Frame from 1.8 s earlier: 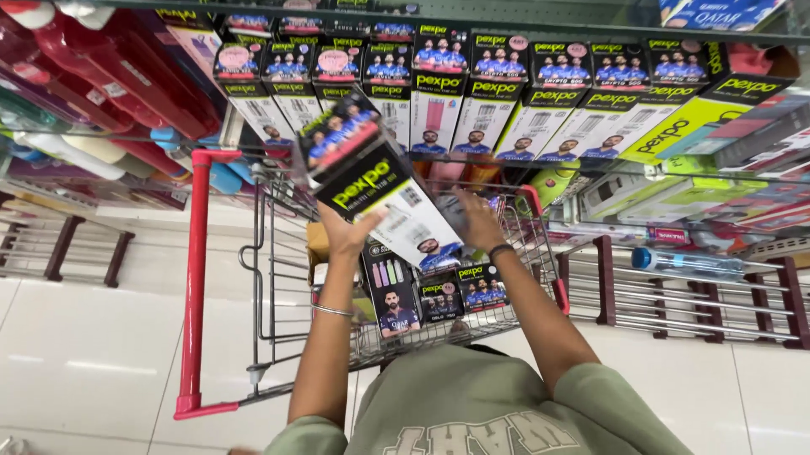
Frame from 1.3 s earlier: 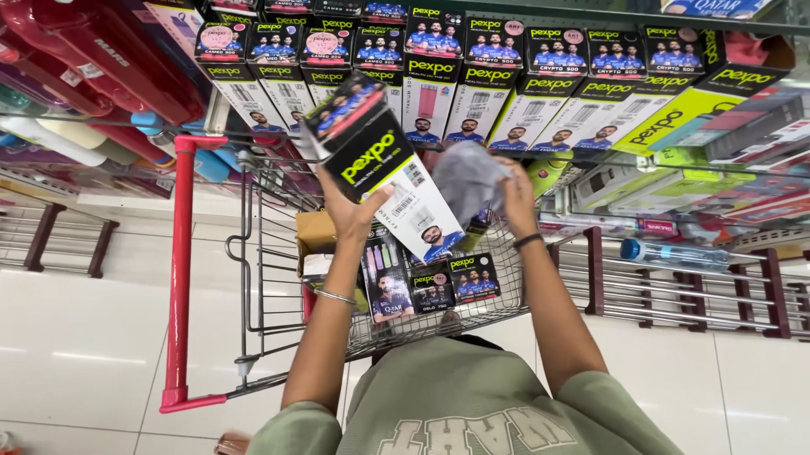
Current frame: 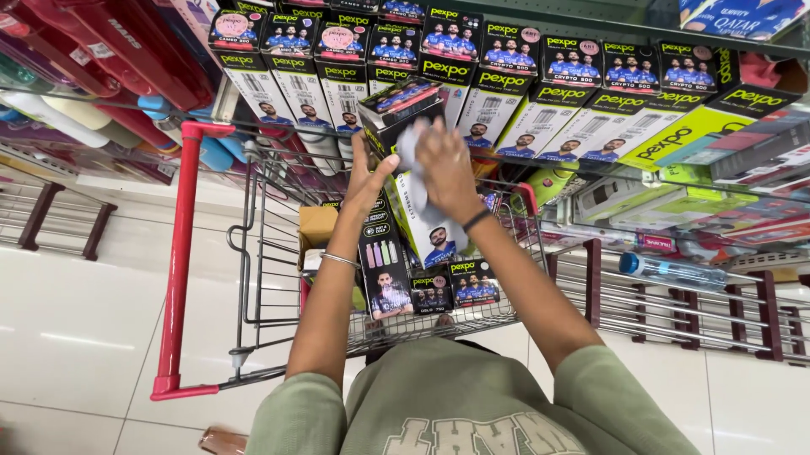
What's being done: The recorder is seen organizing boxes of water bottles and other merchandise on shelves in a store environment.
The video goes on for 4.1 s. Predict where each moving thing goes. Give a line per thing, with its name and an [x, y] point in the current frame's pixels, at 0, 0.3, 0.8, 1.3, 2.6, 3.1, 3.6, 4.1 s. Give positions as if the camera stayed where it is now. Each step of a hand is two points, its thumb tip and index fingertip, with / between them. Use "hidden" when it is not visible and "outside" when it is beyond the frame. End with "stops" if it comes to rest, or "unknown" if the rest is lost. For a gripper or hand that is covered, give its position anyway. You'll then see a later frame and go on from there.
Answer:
black, white and lime Pexpo Extreme bottle box: [415, 171] [409, 167] [403, 163] [412, 165] [399, 159] [398, 155] [389, 149] [426, 176]
grey cleaning cloth: [415, 152] [443, 247] [430, 223] [443, 171] [438, 234] [439, 238] [433, 183] [450, 238]
left hand: [395, 158]/[376, 129] [389, 159]/[367, 127] [384, 154]/[361, 125] [399, 167]/[379, 129] [403, 162]/[356, 135] [397, 159]/[350, 127] [406, 160]/[359, 127] [406, 179]/[393, 125]
right hand: [424, 171]/[416, 139] [452, 259]/[428, 255] [437, 220]/[412, 209] [461, 133]/[461, 102] [450, 206]/[462, 184] [456, 216]/[473, 191] [430, 173]/[455, 151] [471, 182]/[453, 177]

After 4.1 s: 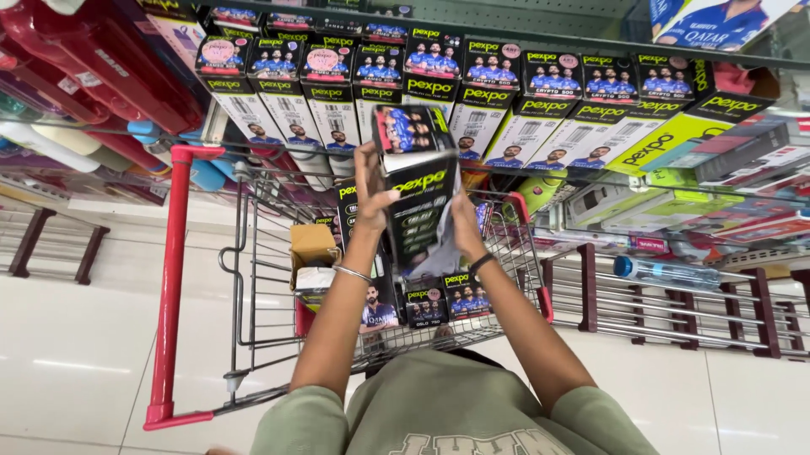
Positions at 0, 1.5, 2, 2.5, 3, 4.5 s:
black, white and lime Pexpo Extreme bottle box: [416, 187] [358, 182] [348, 174] [386, 176] [407, 188] [382, 177]
grey cleaning cloth: [443, 246] [427, 250] [411, 209] [438, 250] [451, 210] [425, 211]
left hand: [394, 192]/[381, 140] [356, 185]/[288, 172] [365, 187]/[294, 173] [389, 204]/[328, 159] [379, 207]/[373, 145] [417, 201]/[342, 162]
right hand: [462, 191]/[444, 186] [428, 229]/[430, 215] [387, 200]/[395, 170] [457, 209]/[458, 195] [422, 235]/[446, 167] [426, 194]/[427, 169]

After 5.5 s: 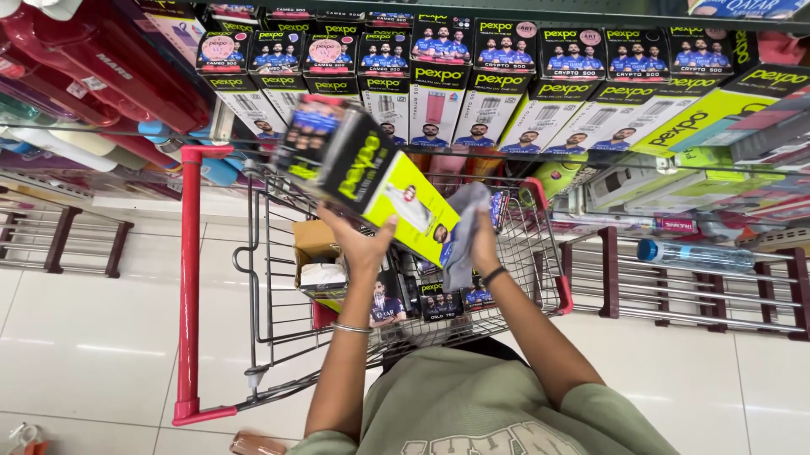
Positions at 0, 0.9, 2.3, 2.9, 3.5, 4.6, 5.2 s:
black, white and lime Pexpo Extreme bottle box: [373, 179] [367, 144] [436, 216] [447, 215] [419, 216] [429, 198] [416, 207]
grey cleaning cloth: [464, 230] [460, 253] [461, 186] [469, 176] [492, 203] [493, 222] [493, 222]
left hand: [391, 216]/[329, 192] [381, 183]/[315, 152] [435, 228]/[419, 167] [439, 233]/[412, 165] [401, 234]/[390, 166] [399, 212]/[402, 161] [410, 222]/[399, 188]
right hand: [484, 207]/[465, 205] [503, 190]/[444, 197] [480, 202]/[452, 181] [491, 186]/[466, 169] [509, 179]/[522, 156] [464, 169]/[439, 126] [467, 178]/[441, 176]

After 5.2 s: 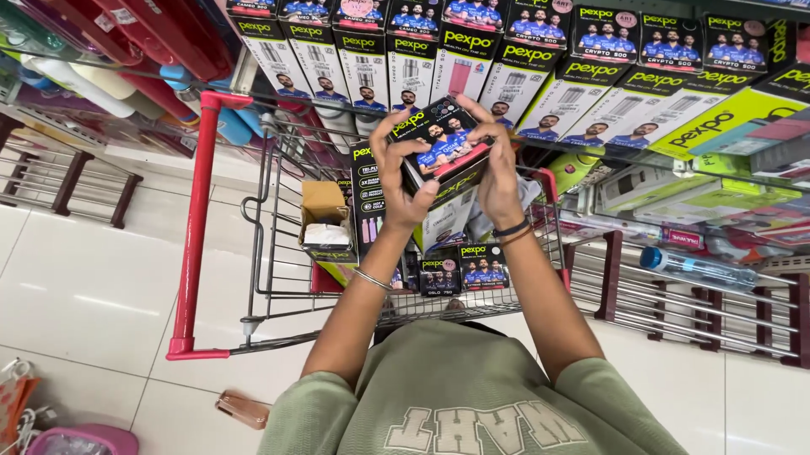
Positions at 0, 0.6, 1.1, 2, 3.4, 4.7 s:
black, white and lime Pexpo Extreme bottle box: [443, 167] [438, 171] [451, 151] outside outside outside
left hand: [437, 178]/[428, 146] [449, 211]/[398, 166] [446, 228]/[392, 151] outside outside outside
right hand: [499, 142]/[471, 139] [469, 189]/[458, 142] [450, 207]/[452, 165] outside outside outside

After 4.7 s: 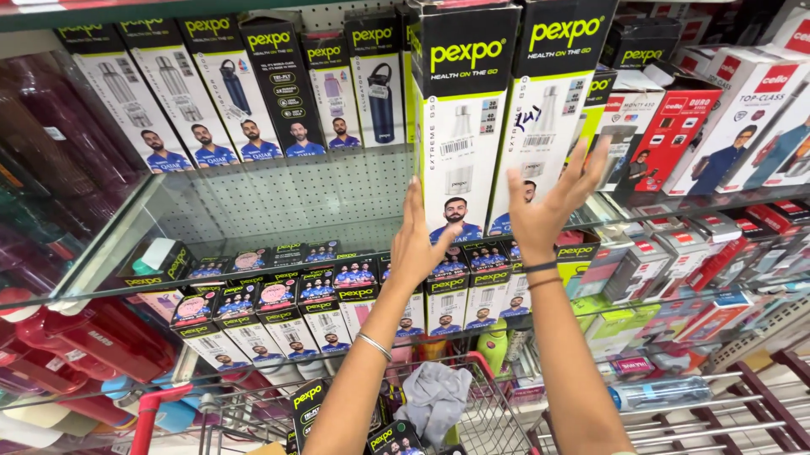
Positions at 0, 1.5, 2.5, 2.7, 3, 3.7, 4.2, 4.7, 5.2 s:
black, white and lime Pexpo Extreme bottle box: [462, 126] [462, 137] [452, 167] [456, 230] stops
grey cleaning cloth: [434, 398] [434, 398] [434, 398] [434, 398] [434, 398] [434, 398] [434, 398] [434, 398] [445, 419]
black and white Pexpo Extreme Thermos box: outside outside outside outside outside outside [393, 405] [334, 417] [325, 412]
left hand: [461, 228]/[410, 178] [461, 255]/[414, 187] [452, 254]/[417, 205] [442, 308]/[426, 284] outside/[432, 439] outside outside/[365, 381] outside/[328, 395] [350, 445]/[316, 387]
right hand: [513, 168]/[587, 142] [499, 237]/[545, 196] [497, 250]/[537, 218] [482, 314]/[499, 289] outside/[447, 435] outside [433, 436]/[418, 383] [372, 433]/[357, 395] [439, 429]/[424, 398]

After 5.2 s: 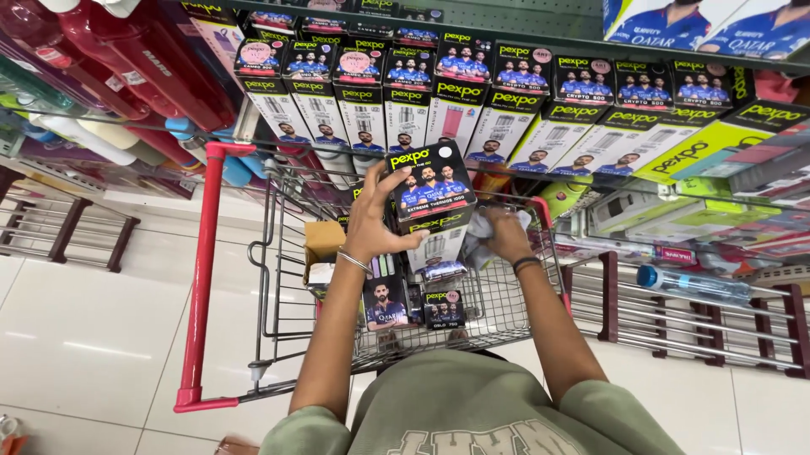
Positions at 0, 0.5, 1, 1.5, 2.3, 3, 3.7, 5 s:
grey cleaning cloth: [494, 234] [470, 151] [463, 155] [466, 166] [468, 201] [504, 197] [437, 252] [433, 206]
black and white Pexpo Extreme Thermos box: [434, 205] [434, 211] [431, 204] [434, 203] [433, 194] [433, 197] [423, 183] [387, 179]
left hand: [424, 236]/[405, 169] [432, 237]/[388, 149] [434, 232]/[392, 144] [434, 234]/[394, 143] [429, 227]/[390, 138] [422, 223]/[381, 138] [431, 192]/[372, 156] [379, 208]/[353, 181]
right hand: [487, 241]/[481, 210] [484, 168]/[466, 127] [470, 172]/[442, 156] [468, 175]/[439, 158] [481, 208]/[447, 197] [515, 189]/[491, 186] [446, 226]/[448, 205] [436, 203]/[436, 167]

